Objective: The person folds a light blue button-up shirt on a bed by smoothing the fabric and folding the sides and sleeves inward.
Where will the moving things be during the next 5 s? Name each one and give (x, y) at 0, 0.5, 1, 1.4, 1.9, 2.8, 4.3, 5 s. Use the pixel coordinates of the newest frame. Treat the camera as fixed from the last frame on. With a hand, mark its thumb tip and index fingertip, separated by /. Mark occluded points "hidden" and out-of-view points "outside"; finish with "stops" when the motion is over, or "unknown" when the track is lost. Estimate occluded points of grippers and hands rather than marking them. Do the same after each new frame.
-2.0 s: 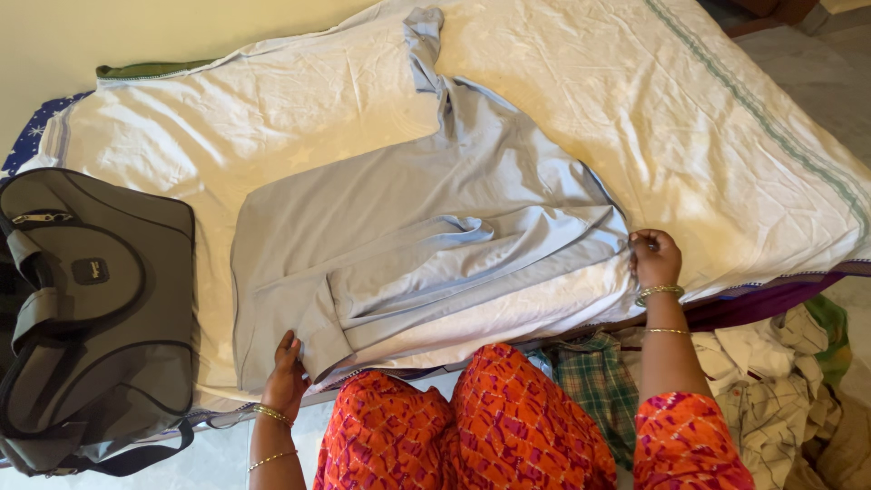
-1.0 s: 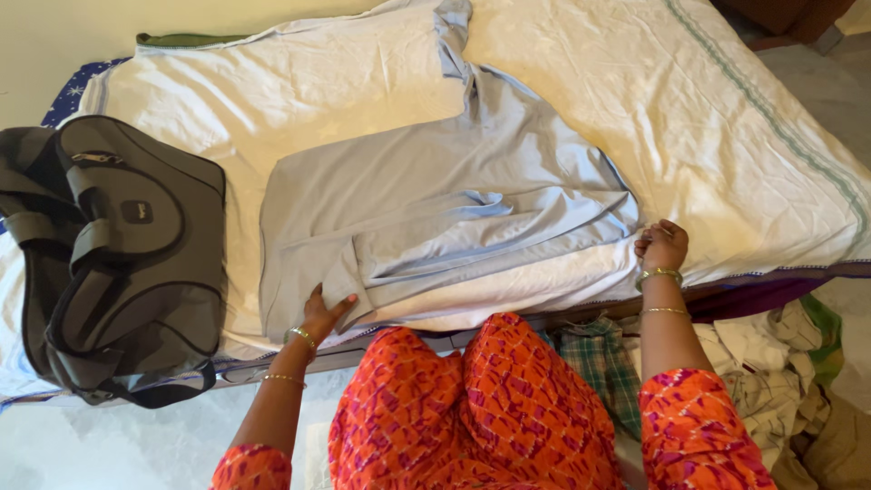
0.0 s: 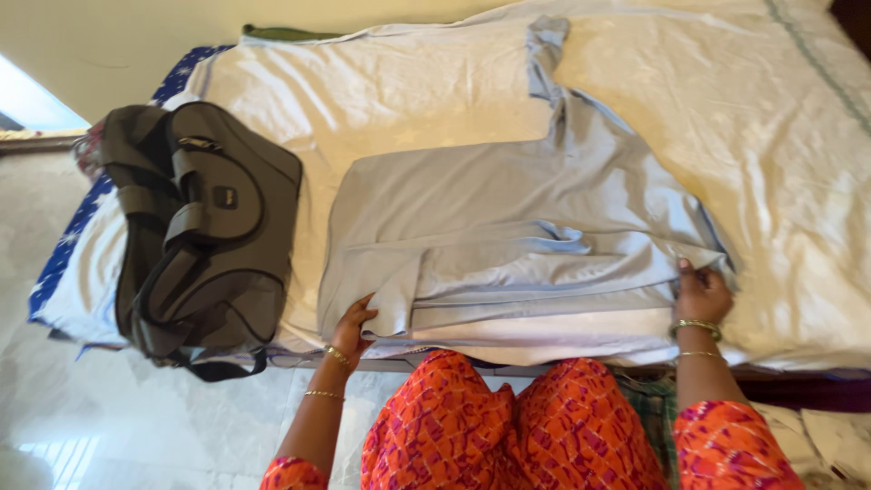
left hand: (372, 310)/(376, 293) (337, 310)/(357, 296) (356, 304)/(344, 303) (339, 284)/(338, 285) (333, 311)/(300, 312) (558, 207)/(549, 209) (467, 246)/(453, 249) (375, 275)/(365, 278)
right hand: (678, 258)/(686, 268) (686, 267)/(694, 275) (685, 264)/(692, 277) (690, 266)/(692, 271) (694, 274)/(696, 278) (705, 275)/(707, 279) (710, 276)/(707, 280) (702, 287)/(703, 295)

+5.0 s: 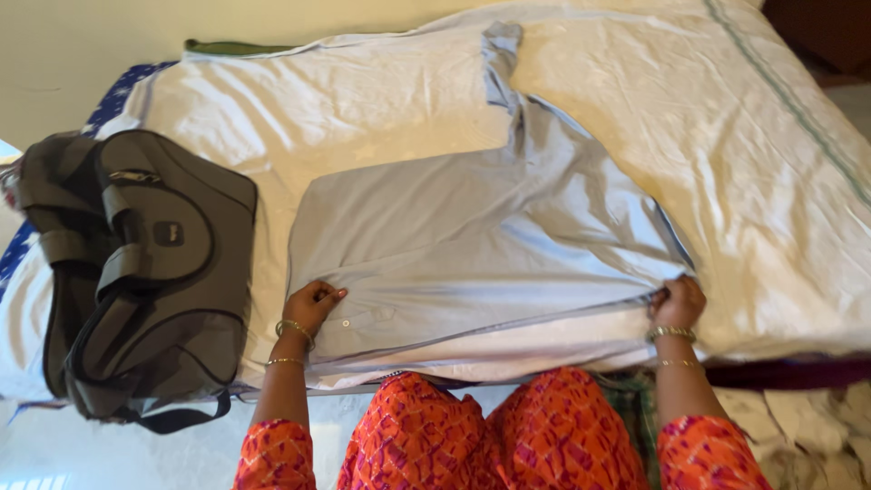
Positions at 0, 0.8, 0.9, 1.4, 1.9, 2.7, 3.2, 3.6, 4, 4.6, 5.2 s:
left hand: (347, 296)/(336, 299) (349, 293)/(333, 297) (345, 290)/(331, 296) (342, 289)/(330, 297) (344, 289)/(331, 300) (344, 297)/(326, 305) (341, 305)/(330, 306) (341, 296)/(332, 296) (339, 297)/(330, 296) (340, 298)/(328, 300) (299, 334)/(257, 335)
right hand: (671, 281)/(672, 288) (663, 289)/(670, 292) (669, 294)/(686, 296) (546, 227)/(549, 223) (535, 231)/(536, 232) (538, 226)/(547, 231) (544, 224)/(552, 231) (507, 221)/(513, 208) (392, 300)/(407, 264) (627, 266)/(648, 250) (639, 263)/(646, 255)

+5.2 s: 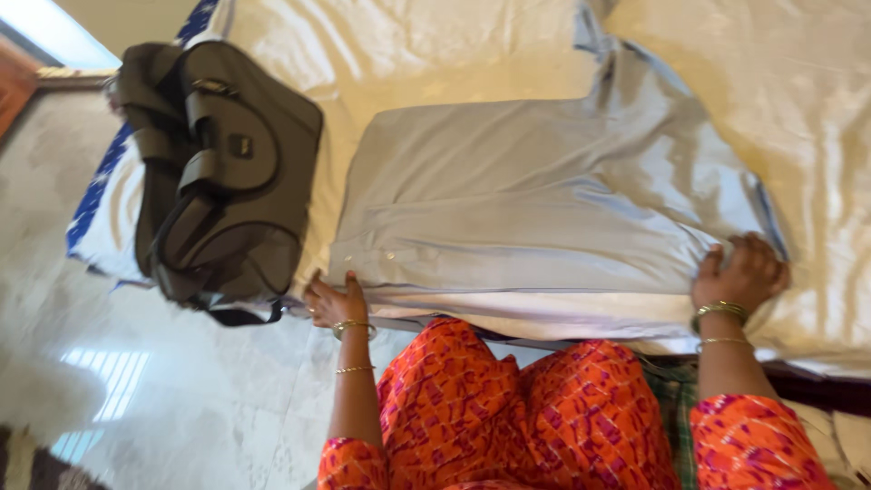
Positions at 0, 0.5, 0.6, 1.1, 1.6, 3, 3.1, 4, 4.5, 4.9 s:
left hand: (350, 272)/(312, 267) (348, 277)/(330, 276) (337, 275)/(326, 277) (313, 278)/(304, 283) (382, 251)/(359, 242) (697, 268)/(688, 224) (695, 267)/(688, 223) (563, 218)/(561, 189) (413, 240)/(404, 214) (415, 242)/(408, 216)

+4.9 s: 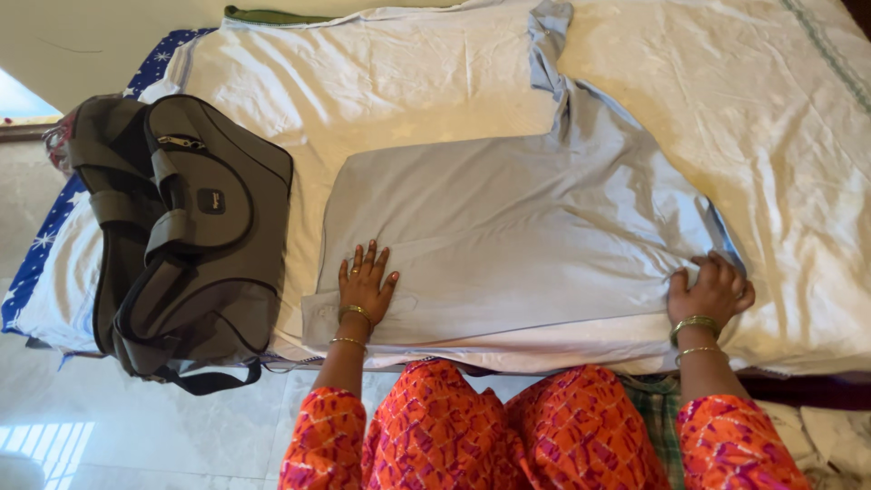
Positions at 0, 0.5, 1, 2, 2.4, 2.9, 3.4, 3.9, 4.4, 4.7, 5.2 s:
left hand: (396, 275)/(386, 249) (393, 271)/(385, 248) (388, 272)/(381, 249) (385, 270)/(376, 246) (309, 311)/(279, 312) (307, 263)/(295, 260) (311, 286)/(301, 288) (284, 293)/(285, 289) (339, 320)/(314, 327) (322, 322)/(318, 326) (388, 274)/(345, 263)
right hand: (683, 275)/(691, 268) (640, 265)/(664, 251) (456, 294)/(459, 265) (687, 282)/(691, 273) (687, 282)/(697, 269) (691, 282)/(702, 276) (685, 291)/(694, 279) (690, 289)/(698, 277) (689, 280)/(699, 268) (693, 279)/(701, 267) (679, 277)/(686, 265)

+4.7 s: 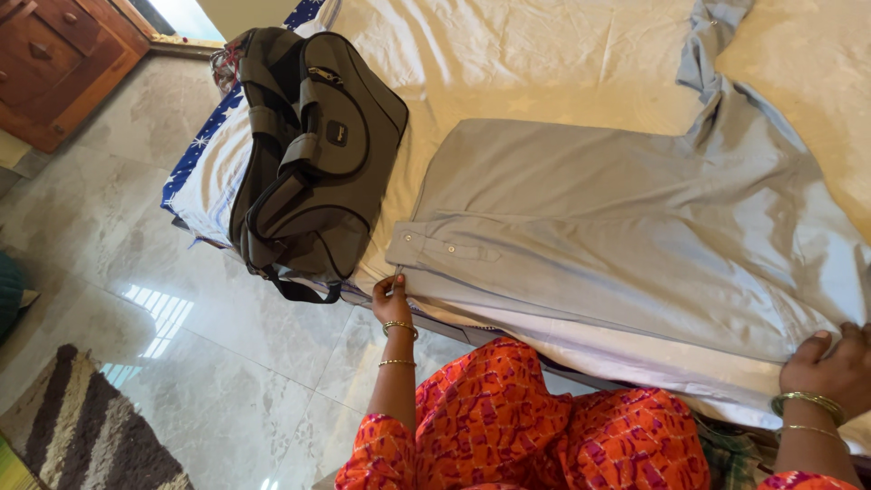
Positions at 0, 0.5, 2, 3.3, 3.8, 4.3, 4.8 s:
light blue button-up shirt: (642, 223) (623, 223) (629, 228) (621, 229) (630, 223) (634, 221) (628, 227)
left hand: (400, 276)/(396, 280) (473, 247)/(436, 227) (482, 259)/(454, 233) (477, 258)/(451, 234) (475, 260)/(449, 233) (459, 260)/(432, 230) (724, 340)/(728, 296)
right hand: (827, 346)/(844, 336) (808, 338)/(823, 328) (687, 228)/(692, 231) (723, 290)/(771, 270) (780, 298)/(828, 286) (784, 301)/(824, 294) (790, 304)/(831, 294)

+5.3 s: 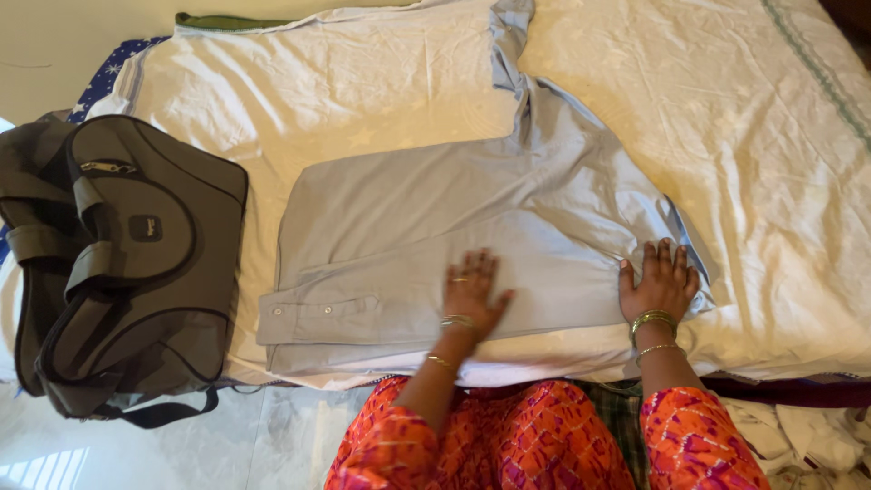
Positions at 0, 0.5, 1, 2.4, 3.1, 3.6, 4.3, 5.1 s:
left hand: (510, 292)/(492, 255) (347, 309)/(323, 282) (309, 320)/(298, 307) (318, 321)/(317, 323) (309, 326)/(313, 341) (301, 341)/(297, 350) (306, 335)/(309, 344) (277, 344)/(275, 350)
right hand: (625, 262)/(650, 243) (626, 263)/(650, 243) (623, 260)/(646, 245) (559, 320)/(576, 299) (642, 300)/(638, 313) (646, 298)/(646, 311) (642, 294)/(647, 298) (637, 295)/(638, 299)

